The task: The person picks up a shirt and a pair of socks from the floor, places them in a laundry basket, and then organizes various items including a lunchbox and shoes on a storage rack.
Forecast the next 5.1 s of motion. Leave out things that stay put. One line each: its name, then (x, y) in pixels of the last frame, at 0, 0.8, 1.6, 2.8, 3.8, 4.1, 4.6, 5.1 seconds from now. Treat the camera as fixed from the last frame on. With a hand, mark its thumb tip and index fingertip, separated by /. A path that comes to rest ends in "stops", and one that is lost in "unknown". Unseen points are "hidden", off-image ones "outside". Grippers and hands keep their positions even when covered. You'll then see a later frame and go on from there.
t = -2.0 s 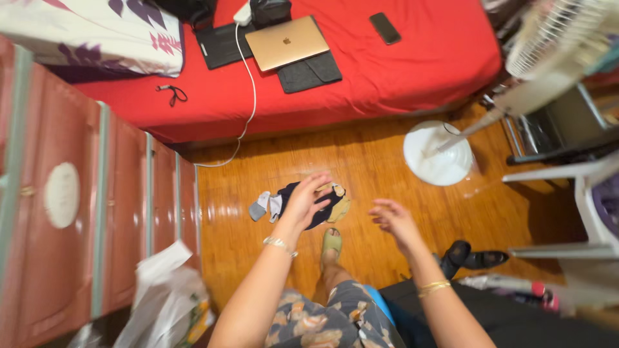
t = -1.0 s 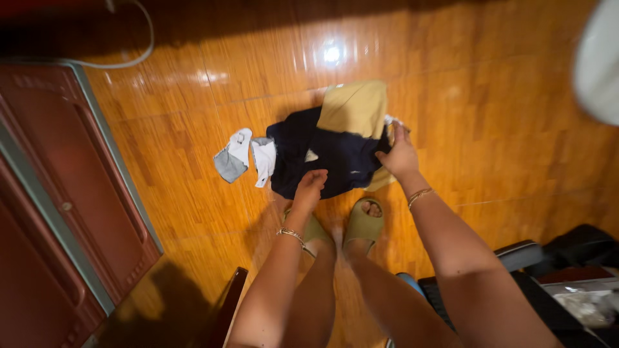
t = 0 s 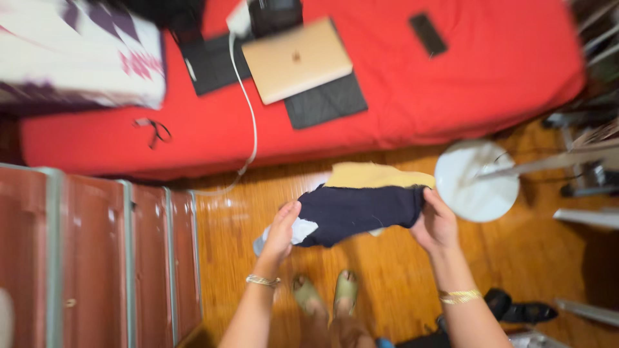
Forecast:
navy shirt with tan sleeves: (358, 205) outside outside hidden (545, 275) hidden (413, 317) hidden
left hand: (299, 204)/(305, 200) (470, 276)/(449, 254) (369, 336)/(354, 277) (324, 99)/(310, 34) (329, 96)/(320, 79) (378, 78)/(378, 1) (319, 193)/(323, 177) (483, 169)/outside
right hand: (427, 189)/(405, 179) outside outside outside outside unknown

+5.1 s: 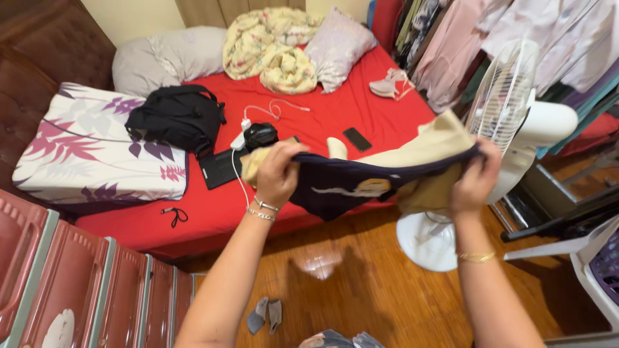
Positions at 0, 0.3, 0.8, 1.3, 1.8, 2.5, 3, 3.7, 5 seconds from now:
navy shirt with tan sleeves: (368, 179) (419, 151) (414, 195) (502, 192) (566, 234) outside outside outside outside
left hand: (293, 158)/(300, 145) (417, 112)/(421, 78) (460, 158)/(443, 135) (475, 180)/(489, 161) (570, 221)/(559, 239) outside outside outside outside
right hand: (476, 152)/(470, 149) (482, 78)/(464, 102) (460, 193)/(462, 170) (530, 198)/(511, 177) outside outside outside outside outside

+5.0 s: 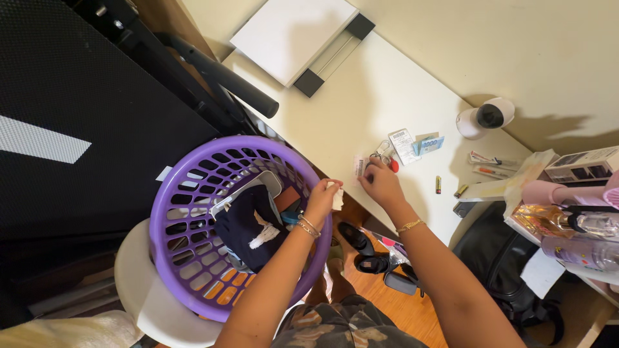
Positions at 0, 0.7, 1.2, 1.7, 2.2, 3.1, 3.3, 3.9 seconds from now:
small cream paper scrap: (337, 198) (338, 200) (322, 210) (347, 196) (440, 272) outside outside outside
pale pink receipt: (362, 167) (366, 171) (357, 187) (373, 190) (454, 275) outside outside outside
bunch of keys with black fob and red tag: (385, 159) (407, 161) (409, 166) (409, 166) (409, 166) hidden hidden hidden
left hand: (337, 184)/(342, 184) (336, 185)/(341, 183) (319, 196)/(325, 192) (350, 195)/(349, 178) (453, 280)/(465, 269) outside outside outside
right hand: (362, 177)/(364, 174) (399, 183)/(398, 175) (355, 203)/(357, 172) (372, 192)/(374, 183) (449, 265)/(444, 248) outside outside outside

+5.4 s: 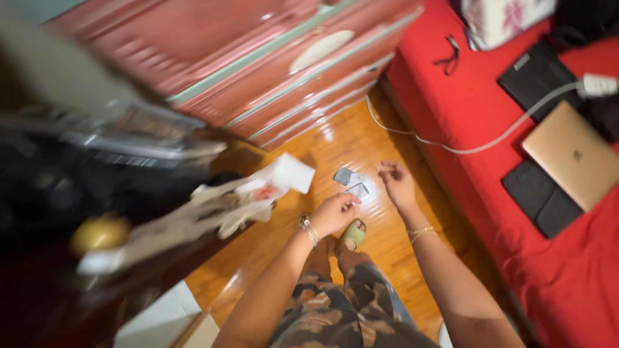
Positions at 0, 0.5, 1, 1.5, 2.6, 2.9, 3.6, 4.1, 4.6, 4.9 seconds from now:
white and gray sock: (346, 178) (346, 178) (352, 180) (353, 193) (496, 244) (533, 316) outside outside outside outside
white and gray sock: (358, 190) (358, 190) (354, 195) (356, 205) (508, 255) (560, 327) outside outside outside outside
left hand: (357, 208)/(357, 205) (360, 185)/(361, 182) (346, 185)/(347, 176) (349, 196)/(347, 191) (506, 252)/(507, 248) (563, 316)/(571, 323) outside outside outside outside
right hand: (382, 171)/(382, 163) (378, 194)/(379, 191) (358, 197)/(369, 186) (360, 201)/(362, 203) (539, 265)/(528, 252) (589, 344)/(596, 334) outside outside outside outside

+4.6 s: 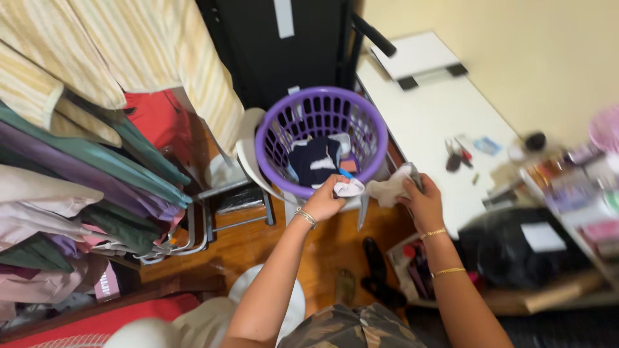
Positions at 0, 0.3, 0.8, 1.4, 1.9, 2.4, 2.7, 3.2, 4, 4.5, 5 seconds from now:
white and gray sock: (348, 189) (331, 138) (342, 123) hidden hidden hidden hidden hidden hidden hidden hidden
white and gray sock: (392, 187) (393, 151) (406, 151) (358, 142) (333, 136) (290, 154) (290, 154) (290, 154) hidden hidden hidden
left hand: (341, 197)/(347, 182) (326, 138)/(328, 130) (345, 120)/(334, 117) (337, 125)/(338, 117) (294, 114)/(297, 110) (326, 134)/(325, 129) (369, 141)/(372, 139) (425, 215)/(432, 216) (378, 312)/(379, 320) (411, 326)/(414, 332) (419, 330)/(421, 338)
right hand: (405, 179)/(404, 173) (408, 136)/(406, 132) (418, 128)/(418, 127) (382, 114)/(381, 115) (370, 109)/(368, 109) (378, 117)/(372, 117) (415, 147)/(411, 144) (460, 239)/(457, 234) outside outside (393, 334)/(398, 338)

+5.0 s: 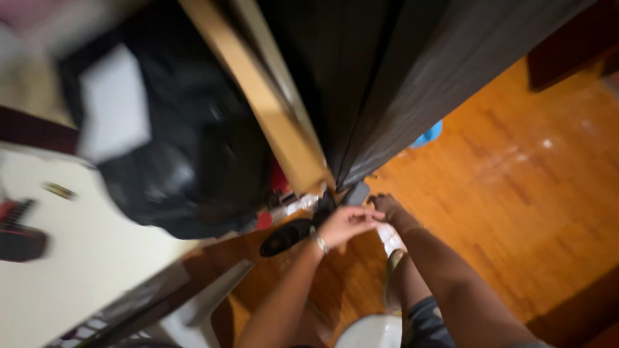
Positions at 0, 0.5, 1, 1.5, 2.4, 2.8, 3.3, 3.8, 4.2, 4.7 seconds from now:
gray zippered case: (355, 195) (347, 204) (339, 212) (346, 210) (286, 203) (280, 186) (276, 174) (278, 170) (279, 170) hidden
left hand: (371, 221)/(379, 213) (345, 206)/(351, 199) (360, 213)/(366, 204) (305, 197)/(305, 194) (248, 174)/(258, 163) (263, 175)/(265, 162) (277, 176)/(263, 160) (287, 182)/(269, 157) (290, 178)/(271, 157) (282, 174)/(274, 161)
right hand: (368, 212)/(369, 203) (335, 194)/(335, 182) (345, 209)/(343, 193) (357, 222)/(354, 202) (299, 215)/(288, 202) (287, 207)/(284, 188) (295, 198)/(292, 187) (297, 192)/(285, 182) stops

